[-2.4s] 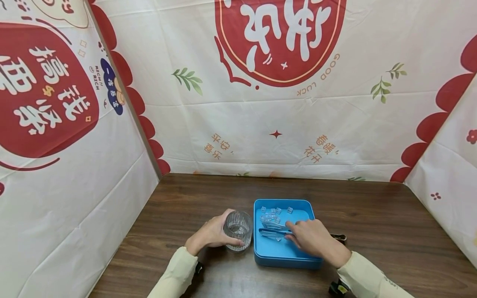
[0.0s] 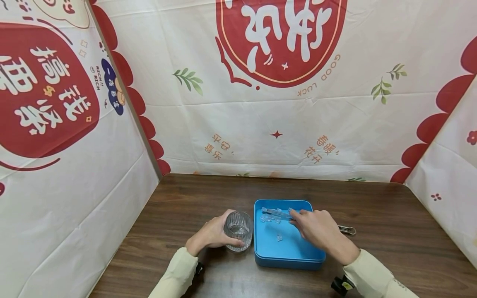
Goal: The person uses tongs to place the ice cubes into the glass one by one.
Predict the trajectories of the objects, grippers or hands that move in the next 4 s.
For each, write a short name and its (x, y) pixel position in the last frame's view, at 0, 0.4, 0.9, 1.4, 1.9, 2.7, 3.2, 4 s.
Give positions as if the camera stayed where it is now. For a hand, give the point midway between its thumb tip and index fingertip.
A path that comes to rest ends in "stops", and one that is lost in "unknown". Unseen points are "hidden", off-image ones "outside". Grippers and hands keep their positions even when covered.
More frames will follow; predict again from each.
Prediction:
metal tongs: (296, 218) (298, 216) (294, 215) (285, 214) (277, 216) (270, 219) stops
clear ice cube: (265, 210) (266, 207) (262, 207) (253, 208) (245, 210) (238, 214) (239, 230) (239, 230)
right hand: (298, 222) (299, 219) (295, 219) (287, 219) (280, 220) (272, 222) stops

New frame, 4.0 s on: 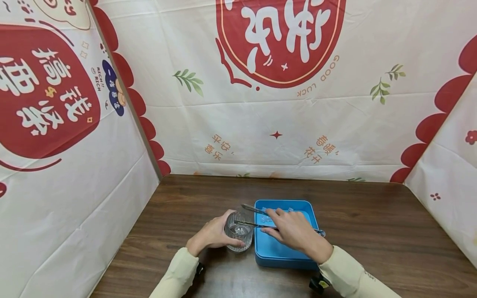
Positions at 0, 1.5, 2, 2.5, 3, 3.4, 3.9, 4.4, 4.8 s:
metal tongs: (271, 221) (308, 219) (311, 227) (311, 233) stops
right hand: (271, 220) (308, 220) (311, 228) (312, 235) stops

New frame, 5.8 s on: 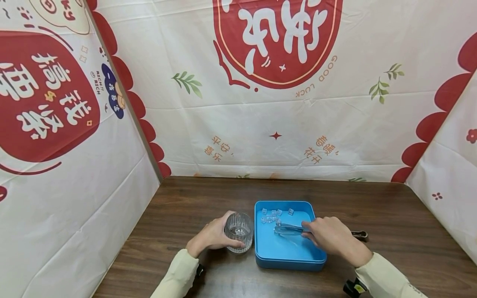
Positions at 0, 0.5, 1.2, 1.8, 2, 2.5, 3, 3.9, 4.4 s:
metal tongs: (309, 229) (309, 228) (308, 225) (305, 220) (302, 219) (293, 217) (284, 216) (277, 217) (277, 217)
clear ice cube: (279, 227) (277, 223) (275, 219) (270, 214) (267, 213) (258, 211) (248, 211) (241, 212) (238, 232)
right hand: (311, 234) (310, 232) (310, 229) (308, 226) (306, 225) (297, 223) (289, 221) (282, 223) (281, 223)

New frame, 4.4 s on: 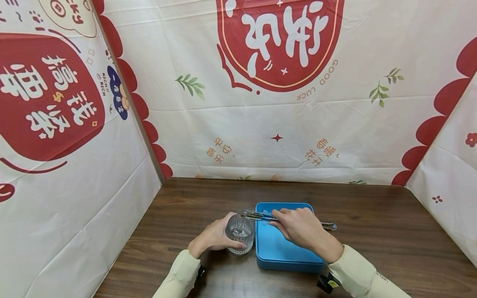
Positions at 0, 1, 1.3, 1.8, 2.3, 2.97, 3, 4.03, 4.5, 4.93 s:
metal tongs: (278, 218) (291, 219) (297, 219) (302, 219) (306, 222) (305, 223) (306, 223) (306, 227) stops
right hand: (282, 224) (292, 220) (297, 220) (303, 221) (307, 225) (307, 226) (307, 226) (306, 229) stops

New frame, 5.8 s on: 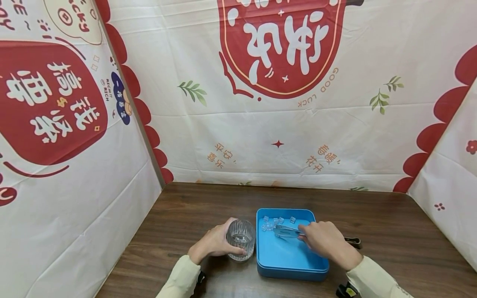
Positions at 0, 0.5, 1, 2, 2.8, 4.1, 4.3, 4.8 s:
metal tongs: (306, 233) (307, 232) (308, 229) (307, 225) (293, 225) (276, 229) (279, 228) (282, 228)
clear ice cube: (278, 227) (278, 225) (276, 222) (273, 216) (258, 218) (242, 222) (240, 238) hidden
right hand: (308, 238) (309, 237) (309, 234) (309, 231) (296, 231) (280, 234) (281, 234) (285, 234)

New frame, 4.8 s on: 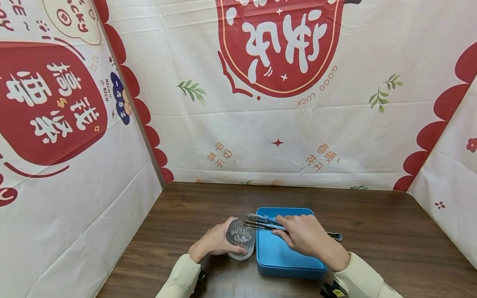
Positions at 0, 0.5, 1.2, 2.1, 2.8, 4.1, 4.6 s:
metal tongs: (282, 227) (285, 225) (295, 224) (300, 226) (300, 229) (298, 227) (297, 227)
right hand: (284, 232) (288, 231) (296, 226) (301, 227) stops

